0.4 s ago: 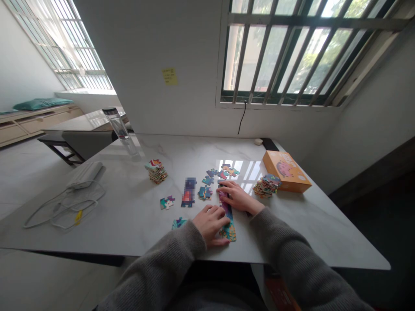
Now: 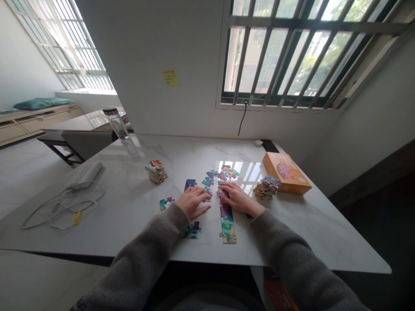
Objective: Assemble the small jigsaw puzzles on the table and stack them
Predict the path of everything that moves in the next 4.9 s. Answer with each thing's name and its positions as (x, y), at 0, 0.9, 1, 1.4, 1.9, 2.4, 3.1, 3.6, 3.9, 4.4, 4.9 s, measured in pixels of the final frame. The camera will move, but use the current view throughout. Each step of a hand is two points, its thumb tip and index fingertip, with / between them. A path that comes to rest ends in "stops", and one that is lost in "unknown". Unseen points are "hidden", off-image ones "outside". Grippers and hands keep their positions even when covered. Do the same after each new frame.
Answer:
puzzle piece with yellow-orange leaf: (233, 173) (233, 173) (233, 173) (233, 175) (216, 186) (206, 194) (218, 234) (217, 235) (217, 235) (217, 237) (224, 229)
left hand: (210, 206)/(211, 200) (199, 195)/(202, 192) (199, 195)/(202, 192) (199, 195)/(202, 193) (206, 197)/(206, 189) (203, 203)/(206, 195) (211, 242)/(219, 236) (214, 242)/(220, 237) (215, 243)/(220, 235) (213, 244)/(218, 232) (222, 234)/(220, 227)
right hand: (222, 197)/(217, 188) (234, 180)/(231, 177) (234, 178)/(232, 176) (232, 176)/(234, 169) (217, 183)/(220, 190) (213, 189)/(211, 190) (236, 234)/(225, 236) (235, 241)/(223, 242) (234, 241)/(223, 241) (232, 241)/(224, 242) (229, 225)/(224, 211)

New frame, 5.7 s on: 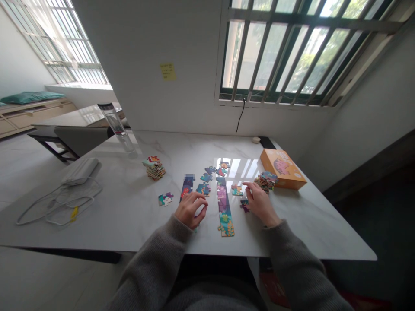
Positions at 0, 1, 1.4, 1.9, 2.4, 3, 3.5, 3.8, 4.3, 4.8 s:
puzzle piece with yellow-orange leaf: (237, 190) (238, 191) (237, 190) (222, 201) (214, 214) (239, 207) stops
green and purple puzzle piece with pink flower: (245, 205) (249, 205) (252, 207) (252, 215) (255, 215) (255, 219) (254, 213) (250, 209) stops
left hand: (204, 207)/(207, 206) (235, 199)/(238, 193) (235, 196)/(239, 183) (219, 209)/(222, 197) (207, 222)/(211, 212) (236, 214)/(238, 204) stops
right hand: (248, 189)/(241, 185) (248, 205)/(246, 198) (245, 211)/(244, 201) (250, 221)/(244, 206) (251, 205)/(249, 198) (256, 214)/(252, 208) (257, 218)/(247, 205) (253, 215)/(245, 210) (253, 214)/(246, 202) (248, 214)/(241, 202)

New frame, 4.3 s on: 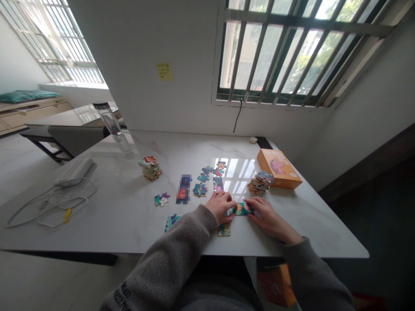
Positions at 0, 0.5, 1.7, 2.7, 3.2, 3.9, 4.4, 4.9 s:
puzzle piece with yellow-orange leaf: (238, 208) (238, 208) (238, 206) (234, 201) (236, 200) (238, 208) (207, 221) (201, 223)
green and purple puzzle piece with pink flower: (247, 208) (248, 209) (249, 211) (242, 203) (245, 201) (249, 210) (217, 224) (210, 226)
short teal leaf-patterned puzzle strip: (173, 222) (173, 222) (173, 222) (173, 222) (173, 222) (173, 222) (173, 222) (184, 228)
left hand: (233, 215)/(236, 209) (234, 214)/(236, 207) (185, 209)/(188, 210) (185, 209)/(188, 210) (186, 210)/(189, 211) (186, 210)/(189, 211) (186, 212)/(190, 212) (193, 229)/(197, 223)
right hand: (250, 213)/(243, 202) (245, 214)/(238, 202) (244, 214)/(235, 201) (238, 202)/(230, 195) (242, 204)/(237, 198) (240, 202)/(244, 205) (213, 212)/(214, 213) (206, 216)/(204, 214)

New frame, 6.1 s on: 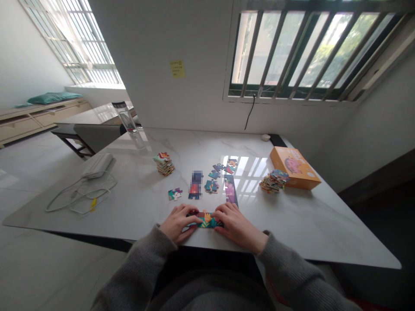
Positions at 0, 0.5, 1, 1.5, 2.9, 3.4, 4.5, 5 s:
blue patterned puzzle piece: (214, 175) (214, 175) (214, 175) (214, 175) (219, 185) (232, 179) (213, 180) (214, 175)
short teal leaf-patterned puzzle strip: (189, 220) (182, 217) (181, 216) hidden (191, 219) stops
left hand: (194, 225)/(202, 222) (203, 236)/(213, 225) (200, 235)/(209, 228) (201, 212)/(206, 208) (212, 194)/(215, 189) (210, 192)/(211, 183) (199, 179)/(200, 179) (194, 189)/(195, 189)
right hand: (216, 228)/(211, 219) (232, 231)/(224, 216) (231, 229)/(225, 210) (232, 221)/(227, 208) (221, 185)/(217, 176) (237, 178)/(234, 172) (218, 180)/(215, 179) (218, 184)/(216, 182)

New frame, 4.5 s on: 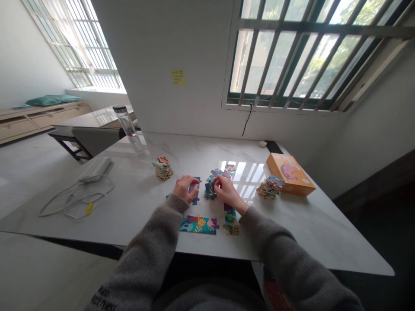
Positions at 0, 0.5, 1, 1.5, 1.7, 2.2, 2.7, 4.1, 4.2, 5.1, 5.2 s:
teal, white and purple puzzle piece: hidden hidden (173, 199) (170, 198) (170, 197) (207, 195) (212, 200) (243, 204) stops
left hand: (197, 184)/(198, 185) (192, 194)/(193, 194) (168, 205)/(167, 195) (168, 204)/(163, 201) (165, 201)/(162, 201) (200, 197)/(197, 197) (209, 211)/(209, 192) (195, 203)/(198, 199) (189, 202)/(193, 198) (206, 183)/(212, 181) (206, 183)/(214, 180)
right hand: (217, 186)/(213, 185) (216, 189)/(214, 187) (220, 189)/(217, 188) (222, 187)/(217, 185) (223, 186)/(218, 185) (215, 193)/(215, 196) (215, 196)/(222, 204) (243, 207)/(241, 200) (246, 207)/(243, 200) (249, 207)/(245, 204) (249, 207)/(245, 204)

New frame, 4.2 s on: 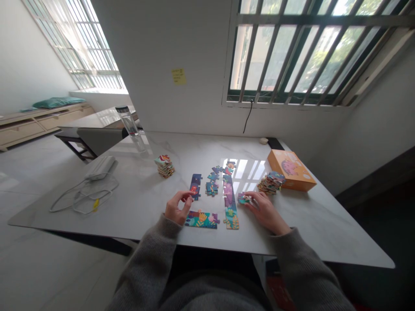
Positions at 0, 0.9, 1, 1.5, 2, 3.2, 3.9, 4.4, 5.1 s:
dark blue and teal puzzle piece: (216, 169) (216, 169) (216, 170) (212, 175) (205, 172) (189, 181) (185, 183) (183, 185) (181, 185)
blue patterned puzzle piece: (213, 177) (213, 177) (213, 177) (213, 177) (213, 177) (213, 177) (212, 186) (209, 191) (218, 180)
blue puzzle piece with orange marks: (212, 188) (212, 188) (212, 188) (212, 188) (212, 188) (212, 188) (211, 191) (209, 198) (210, 198)
left hand: (190, 197)/(194, 194) (207, 180)/(213, 178) (207, 180)/(215, 177) (207, 179)/(213, 171) (202, 170)/(202, 170) (187, 180)/(185, 180) (183, 179)/(183, 179) (181, 182)/(182, 183) (201, 196)/(202, 190)
right hand: (247, 202)/(244, 196) (249, 203)/(246, 200) (249, 203)/(245, 200) (249, 203)/(245, 200) (248, 203)/(245, 200) (248, 203)/(243, 199) (213, 196)/(211, 187) (215, 203)/(213, 198) (224, 189)/(221, 183)

